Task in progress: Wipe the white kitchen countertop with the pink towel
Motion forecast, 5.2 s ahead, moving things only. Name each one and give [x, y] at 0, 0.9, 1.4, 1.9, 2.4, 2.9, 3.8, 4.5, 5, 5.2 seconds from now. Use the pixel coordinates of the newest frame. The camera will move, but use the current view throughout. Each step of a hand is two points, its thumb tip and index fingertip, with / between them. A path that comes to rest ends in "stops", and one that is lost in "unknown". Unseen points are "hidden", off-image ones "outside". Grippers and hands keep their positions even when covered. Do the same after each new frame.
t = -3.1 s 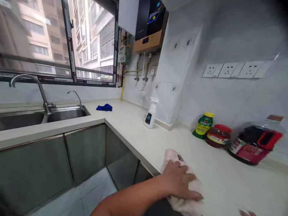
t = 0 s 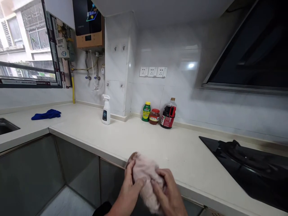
pink towel: [146, 179] [137, 162] [195, 186] outside [145, 168] [157, 173] [165, 182] [161, 177] [234, 196] [224, 190]
left hand: [143, 177]/[137, 161] [121, 142]/[123, 142] [126, 143]/[126, 143] [127, 143]/[126, 144] [126, 143]/[126, 144] [126, 143]/[125, 144] [128, 143]/[128, 144] [127, 146]/[126, 144] stops
right hand: [156, 180]/[154, 175] [126, 171]/[126, 155] [190, 197]/[190, 184] outside [139, 171]/[135, 161] [159, 180]/[151, 167] [163, 189]/[156, 168] [164, 183]/[157, 166] [236, 187]/[241, 178] [225, 198]/[215, 188]

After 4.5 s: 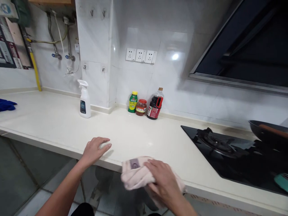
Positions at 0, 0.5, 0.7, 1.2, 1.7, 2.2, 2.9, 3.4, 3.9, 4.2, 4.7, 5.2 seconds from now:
pink towel: [148, 175] [209, 179] [201, 174] [190, 147] [146, 133] [155, 142] [167, 159] [134, 161] [226, 192] [188, 182] [123, 163] [203, 186]
right hand: [151, 180]/[144, 165] [212, 172]/[214, 162] [202, 182]/[194, 173] [181, 139]/[178, 138] [135, 127]/[136, 124] [146, 134]/[145, 132] [157, 147]/[158, 143] [119, 172]/[123, 158] [229, 188]/[223, 185] [187, 178]/[186, 179] [109, 173]/[117, 166] [195, 180]/[190, 169]

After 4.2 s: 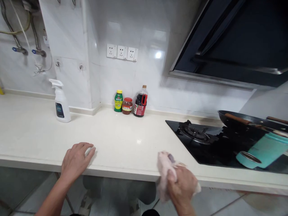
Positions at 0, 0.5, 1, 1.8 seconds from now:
pink towel: [172, 175] [109, 168] [185, 177] [115, 174]
right hand: [171, 172]/[171, 173] [94, 181]/[101, 172] [178, 173]/[174, 163] [100, 159]/[104, 150]

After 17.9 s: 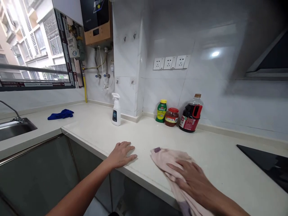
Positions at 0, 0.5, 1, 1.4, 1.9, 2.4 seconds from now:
pink towel: [180, 174] [173, 153] [168, 139] [130, 146] [179, 160] hidden
left hand: [136, 157]/[135, 149] [136, 158]/[135, 150] [137, 157]/[135, 146] [130, 145]/[127, 135] [133, 148]/[132, 146] [133, 147]/[132, 146]

